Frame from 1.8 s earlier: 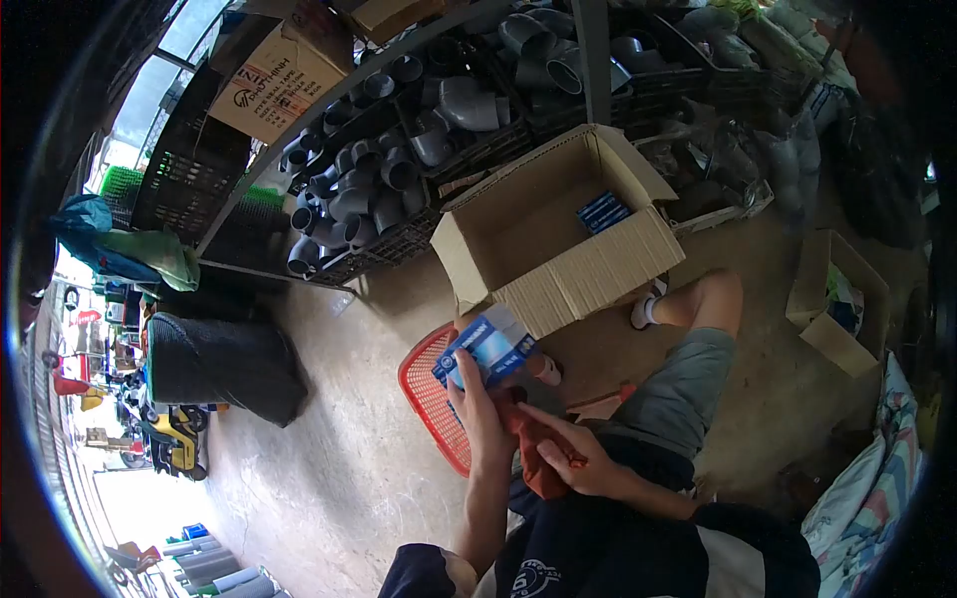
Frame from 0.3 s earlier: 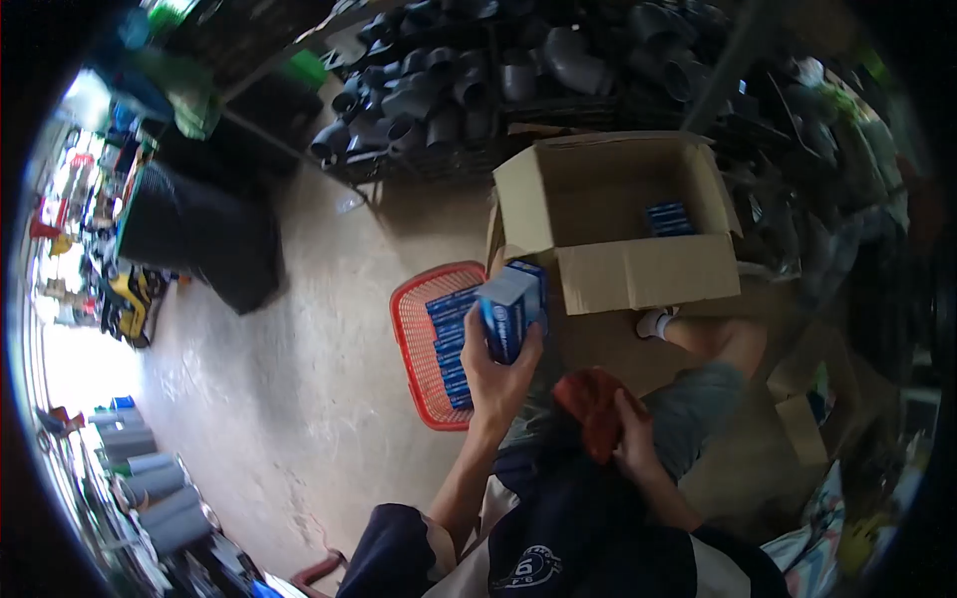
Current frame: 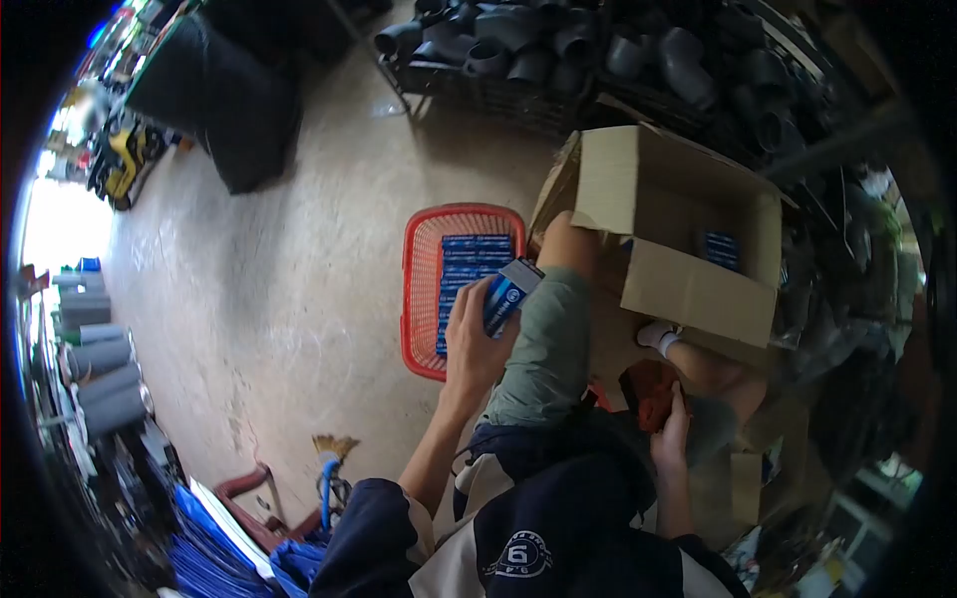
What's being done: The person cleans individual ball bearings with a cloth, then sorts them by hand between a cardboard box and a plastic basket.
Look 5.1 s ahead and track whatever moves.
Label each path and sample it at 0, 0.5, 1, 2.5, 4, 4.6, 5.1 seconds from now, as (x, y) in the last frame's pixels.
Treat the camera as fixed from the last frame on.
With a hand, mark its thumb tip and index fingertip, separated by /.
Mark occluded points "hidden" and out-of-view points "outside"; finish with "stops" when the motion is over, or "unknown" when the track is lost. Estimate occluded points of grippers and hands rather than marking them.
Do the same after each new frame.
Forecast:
red cleaning cloth: (649, 393) (639, 402) (633, 404) (630, 397) (641, 379) (651, 381) (657, 421)
small blue product box: (507, 296) (440, 272) (477, 254) hidden hidden hidden hidden
small blue product box: (721, 239) (721, 239) (721, 239) (721, 239) (708, 211) (602, 323) (622, 353)
left hand: (514, 313)/(492, 277) (452, 277)/(426, 258) (476, 241)/(465, 237) (493, 233)/(495, 223) (696, 219)/(721, 193) (614, 321)/(605, 300) (639, 354)/(622, 325)
right hand: (678, 385)/(667, 376) (661, 386)/(657, 386) (654, 388)/(650, 387) (652, 380)/(642, 380) (662, 373)/(648, 367) (635, 412)/(667, 361) (652, 415)/(687, 365)

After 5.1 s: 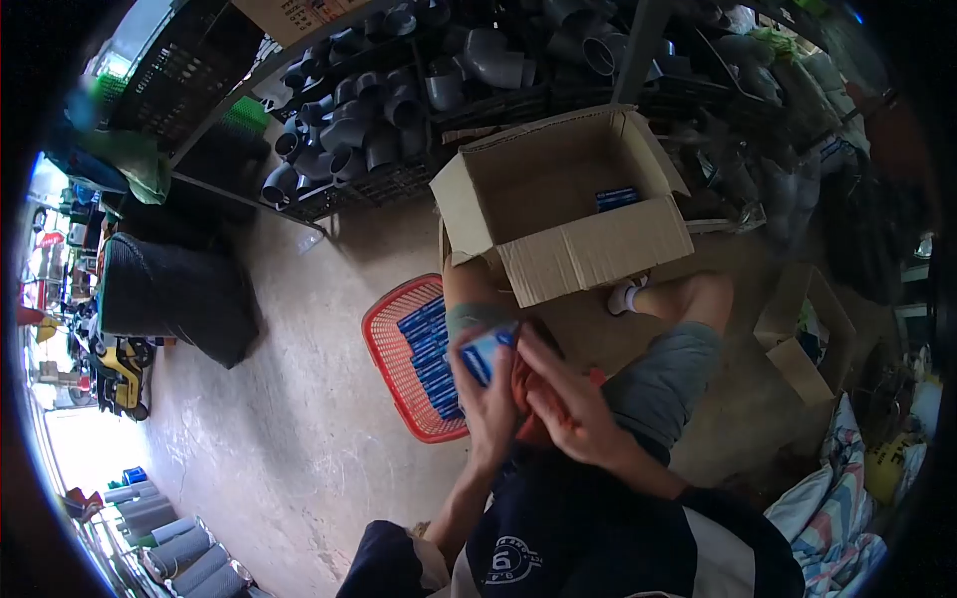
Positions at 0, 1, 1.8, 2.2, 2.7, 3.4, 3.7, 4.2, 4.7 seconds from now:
red cleaning cloth: (529, 396) (588, 370) (567, 341) (569, 354) (594, 390) (570, 396) (578, 394) (613, 382) (576, 385)
small blue product box: (487, 354) (550, 325) (529, 386) (540, 376) (558, 359) (517, 337) (530, 343) (551, 345) (538, 345)
left hand: (499, 348)/(482, 332) (519, 329)/(541, 294) (490, 359)/(514, 324) (504, 354)/(529, 312) (539, 359)/(522, 304) (473, 307)/(501, 295) (490, 316)/(506, 298) (515, 320)/(523, 303) (517, 317)/(528, 302)
right hand: (528, 392)/(526, 338) (568, 412)/(558, 373) (563, 379)/(561, 314) (558, 425)/(549, 370) (577, 341)/(570, 290) (554, 414)/(565, 347) (556, 403)/(571, 337) (605, 368)/(597, 310) (565, 365)/(570, 313)

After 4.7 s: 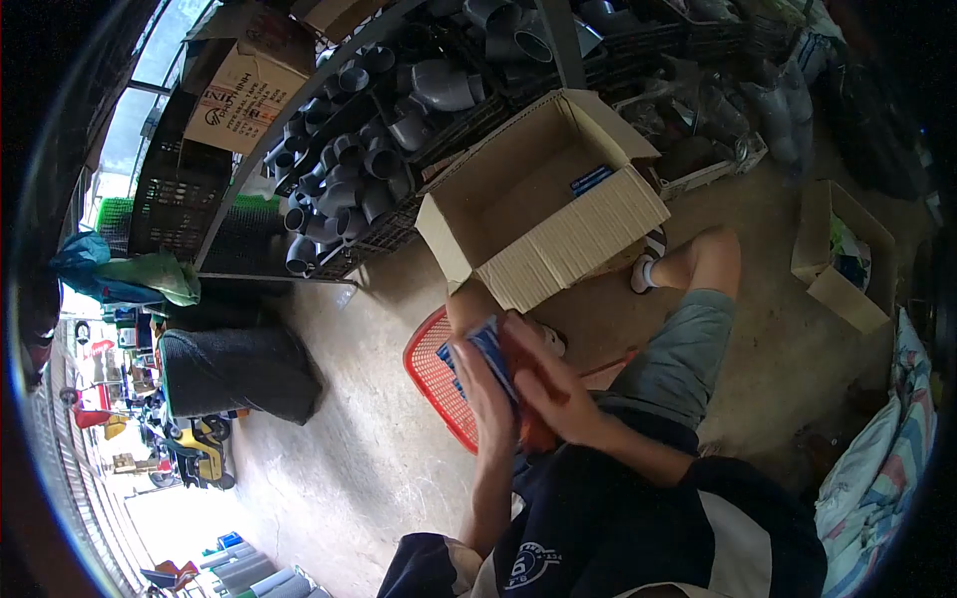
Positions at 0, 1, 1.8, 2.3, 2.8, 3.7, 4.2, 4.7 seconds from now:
red cleaning cloth: (531, 392) (553, 372) (517, 384) (620, 359) (617, 363) (620, 355) (610, 345) (604, 330)
small blue product box: (490, 362) (497, 338) (528, 426) (430, 380) (455, 361) (447, 353) hidden hidden
left hand: (461, 342)/(482, 322) (515, 331)/(447, 320) (541, 444)/(505, 390) (414, 373)/(424, 375) (440, 355)/(443, 366) (436, 355)/(427, 354) (558, 190)/(557, 164) (570, 191)/(567, 168)
right hand: (517, 375)/(510, 327) (562, 332)/(539, 319) (495, 363)/(494, 357) (616, 327)/(617, 335) (617, 330)/(625, 349) (619, 325)/(621, 340) (597, 324)/(607, 328) (597, 309)/(606, 309)

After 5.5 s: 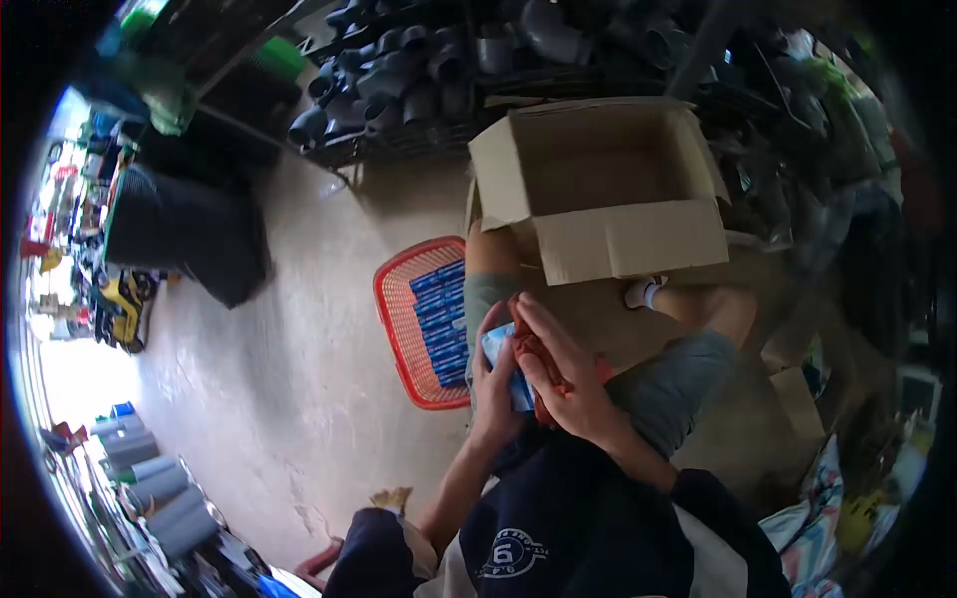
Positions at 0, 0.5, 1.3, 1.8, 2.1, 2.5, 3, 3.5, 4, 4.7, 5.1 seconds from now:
red cleaning cloth: (537, 363) (525, 370) (606, 363) (566, 365) (555, 374) (599, 342) (594, 379) (565, 367) (584, 385) (607, 351) (605, 354)
small blue product box: (508, 363) (500, 351) (578, 346) (535, 325) (528, 300) (580, 350) (542, 316) (522, 306) (545, 310) (578, 356) (576, 348)
left hand: (505, 339)/(497, 309) (506, 332)/(482, 302) (574, 327)/(539, 268) (524, 300)/(527, 271) (535, 297)/(518, 259) (584, 353)/(558, 296) (496, 288)/(523, 271) (522, 286)/(511, 265) (540, 291)/(518, 262) (584, 339)/(574, 305) (573, 337)/(562, 292)
right hand: (523, 358)/(524, 308) (513, 363)/(519, 306) (629, 313)/(594, 276) (564, 363)/(561, 304) (570, 342)/(571, 285) (616, 316)/(596, 280) (599, 359)/(603, 313) (553, 366)/(574, 304) (583, 367)/(592, 313) (602, 345)/(613, 288) (600, 345)/(607, 289)

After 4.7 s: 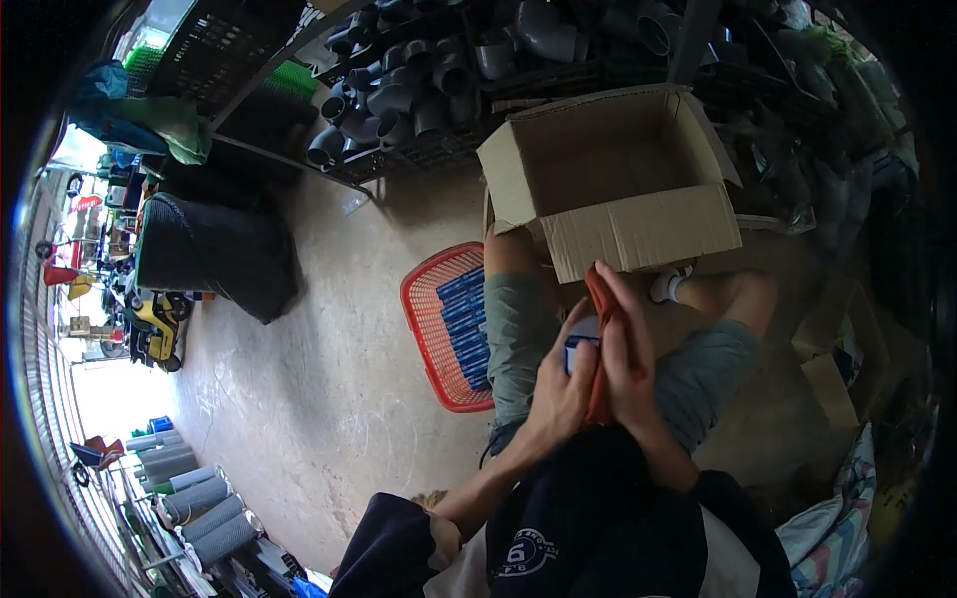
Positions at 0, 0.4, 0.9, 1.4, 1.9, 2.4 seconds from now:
red cleaning cloth: (603, 344) (604, 347) (589, 356) (576, 386) (586, 364) (536, 368)
small blue product box: (580, 351) (574, 343) (551, 360) (505, 329) (499, 278) (519, 361)
left hand: (582, 334)/(576, 301) (567, 332)/(560, 289) (501, 336)/(547, 291) (438, 318)/(494, 286) (561, 289)/(466, 253) (558, 381)/(483, 319)
right hand: (597, 338)/(605, 281) (597, 338)/(603, 282) (591, 345)/(587, 285) (572, 362)/(565, 312) (611, 324)/(581, 308) (516, 350)/(509, 313)

